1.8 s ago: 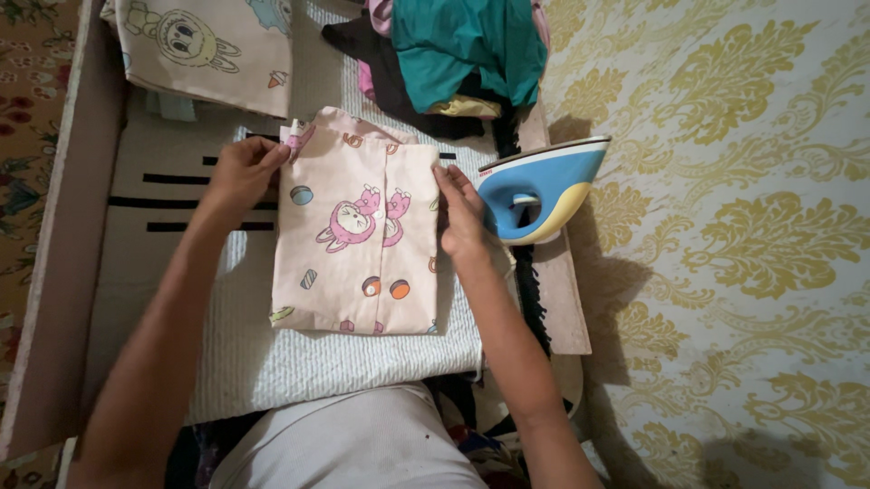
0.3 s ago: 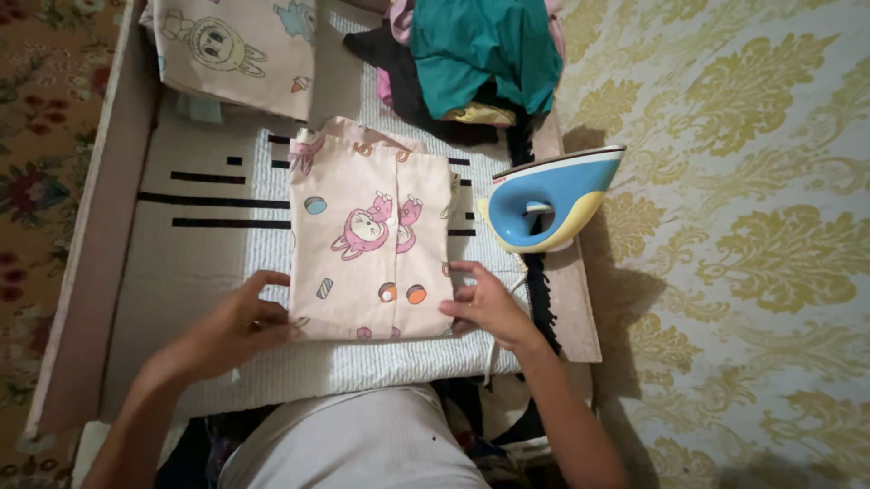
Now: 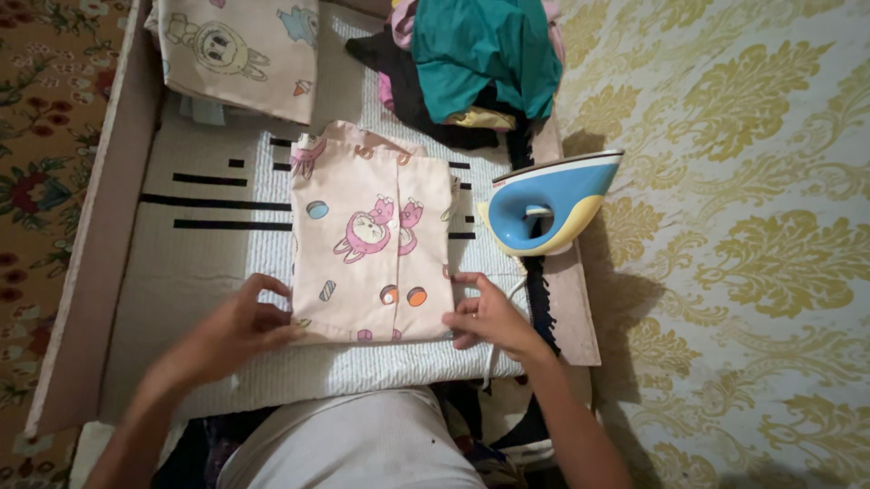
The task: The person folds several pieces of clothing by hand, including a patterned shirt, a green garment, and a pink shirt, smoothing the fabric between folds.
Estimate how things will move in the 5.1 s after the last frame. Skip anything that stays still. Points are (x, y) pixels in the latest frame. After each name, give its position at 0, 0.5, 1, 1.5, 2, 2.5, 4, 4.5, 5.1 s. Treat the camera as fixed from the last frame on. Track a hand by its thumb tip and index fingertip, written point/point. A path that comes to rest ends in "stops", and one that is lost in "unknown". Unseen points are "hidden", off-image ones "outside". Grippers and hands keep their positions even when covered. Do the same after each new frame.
pale pink cartoon-print shirt: (371, 239) (370, 244) (370, 235) (371, 236) (372, 245) (369, 238) (366, 220) (358, 214) (372, 208)
left hand: (295, 327)/(289, 302) (377, 257)/(360, 208) (383, 194)/(367, 142) (379, 335)/(385, 273) (389, 198)/(388, 156) (376, 293)/(378, 238) (307, 232)/(311, 241) (305, 213)/(271, 208) (311, 198)/(295, 200)
right hand: (447, 316)/(454, 281) (391, 277)/(425, 210) (375, 208)/(410, 163) (379, 376)/(404, 289) (369, 207)/(401, 154) (374, 342)/(393, 256) (426, 217)/(425, 207) (407, 202)/(427, 183) (433, 202)/(445, 206)

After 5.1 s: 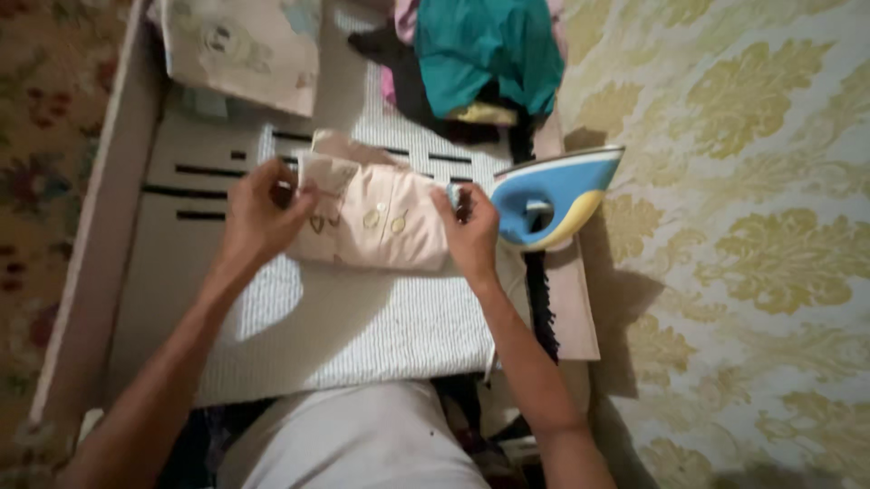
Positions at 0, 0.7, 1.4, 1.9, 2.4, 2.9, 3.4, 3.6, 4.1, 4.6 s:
pale pink cartoon-print shirt: (372, 208) (369, 217) (369, 217) (390, 204) (362, 225) (372, 221) (366, 231) (360, 229) (357, 225) (353, 216)
left hand: (312, 198)/(296, 199) (306, 189)/(289, 165) (341, 275)/(327, 202) (313, 152)/(302, 121) (344, 191)/(324, 144) (344, 259)/(327, 258) (331, 185)/(321, 157) (305, 215)/(280, 205) (292, 205)/(271, 200) (297, 184)/(281, 176)
right hand: (433, 203)/(444, 207) (425, 193)/(447, 171) (386, 283)/(409, 212) (476, 181)/(493, 153) (400, 229)/(442, 178) (372, 141)/(363, 84) (350, 239)/(378, 177) (412, 249)/(465, 210) (398, 198)/(417, 186) (414, 191)/(427, 183)

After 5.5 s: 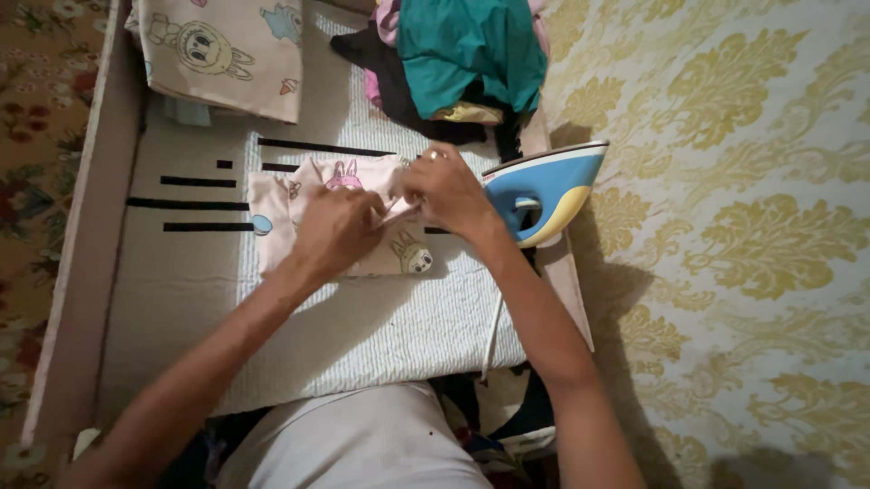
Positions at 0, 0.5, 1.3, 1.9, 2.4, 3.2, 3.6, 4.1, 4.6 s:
left hand: (382, 222)/(376, 218) (399, 265)/(398, 247) (341, 161)/(313, 137) (306, 150)/(293, 161) (303, 153)/(284, 156) (291, 187)/(286, 172) (299, 171)/(286, 151) (387, 236)/(354, 181) (360, 238)/(341, 179)
right hand: (412, 203)/(412, 196) (408, 182)/(425, 171) (419, 161)/(411, 154) (415, 163)/(416, 163) (412, 177)/(425, 159) (404, 183)/(408, 151) (389, 177)/(399, 148) (391, 166)/(406, 146) (356, 244)/(387, 185)

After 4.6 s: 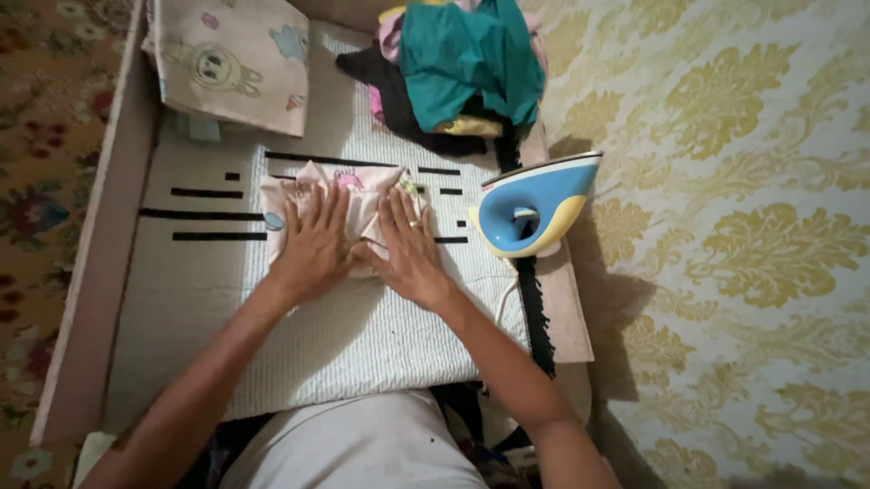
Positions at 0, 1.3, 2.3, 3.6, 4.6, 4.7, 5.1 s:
pale pink cartoon-print shirt: (347, 220) (338, 217) (350, 202) (353, 233) stops
left hand: (359, 244)/(340, 187) (333, 191)/(310, 152) (292, 221)/(304, 206) (349, 203)/(340, 167) (344, 198)/(327, 158) (341, 206)/(325, 167) (341, 179)/(328, 149)
right hand: (355, 250)/(385, 193) (329, 204)/(367, 159) (416, 236)/(414, 210) (342, 196)/(385, 153) (346, 223)/(359, 176) (355, 230)/(359, 186) (350, 186)/(351, 153)

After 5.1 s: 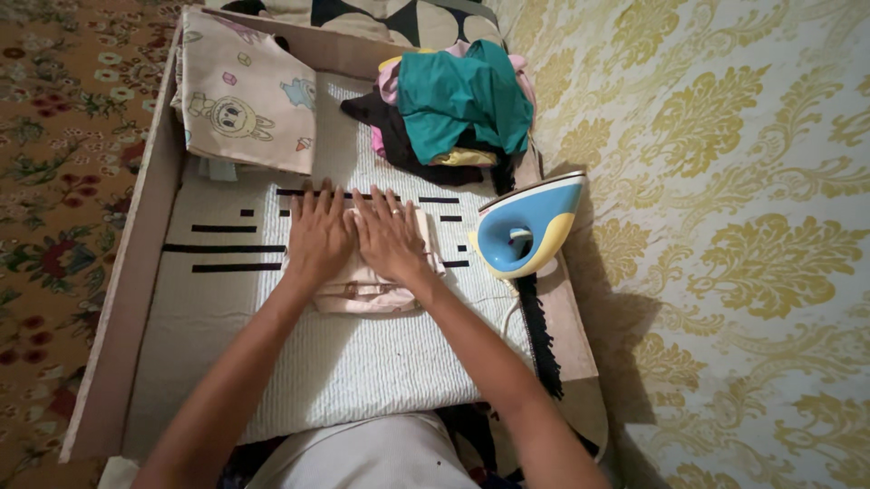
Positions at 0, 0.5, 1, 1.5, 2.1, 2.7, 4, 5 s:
left hand: (348, 213)/(336, 187) (336, 226)/(317, 193) (307, 218)/(300, 192) (301, 225)/(300, 193) (292, 217)/(298, 194) (294, 216)/(298, 193) (333, 247)/(300, 210) (364, 219)/(357, 184)
right hand: (356, 219)/(357, 189) (369, 219)/(396, 190) (351, 236)/(373, 196) (305, 242)/(306, 198) (321, 229)/(355, 187) (354, 239)/(383, 193) (370, 262)/(385, 219) (364, 222)/(368, 191)

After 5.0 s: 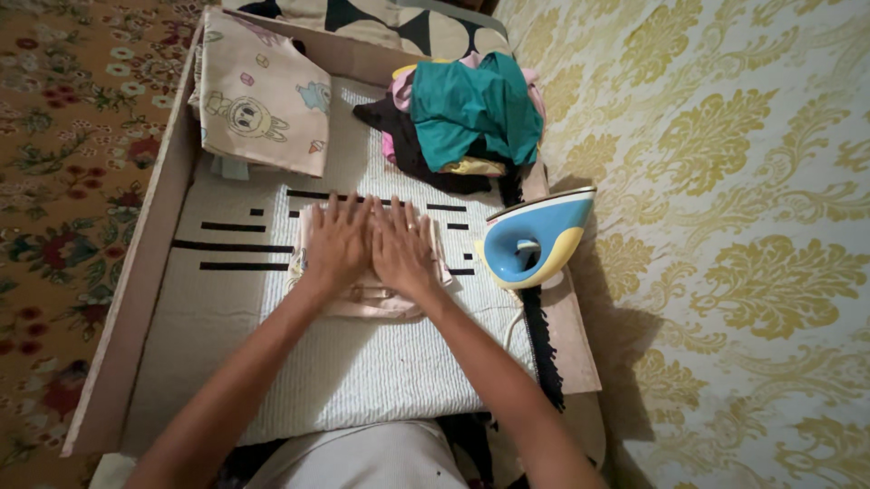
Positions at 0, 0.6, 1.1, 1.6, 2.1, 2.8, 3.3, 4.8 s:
pale pink cartoon-print shirt: (368, 262) (369, 263) (372, 263) (372, 274) (372, 190) (367, 239) (363, 235) (360, 240)
left hand: (376, 226)/(370, 191) (367, 244)/(356, 206) (368, 225)/(353, 197) (343, 252)/(326, 218) (301, 239)/(319, 229) (366, 257)/(362, 236) (391, 275)/(388, 257) (368, 251)/(346, 199)
right hand: (375, 229)/(380, 198) (373, 253)/(388, 217) (377, 224)/(400, 192) (406, 261)/(423, 238) (427, 251)/(423, 236) (419, 239)/(409, 231) (401, 224)/(417, 198) (365, 249)/(383, 207)

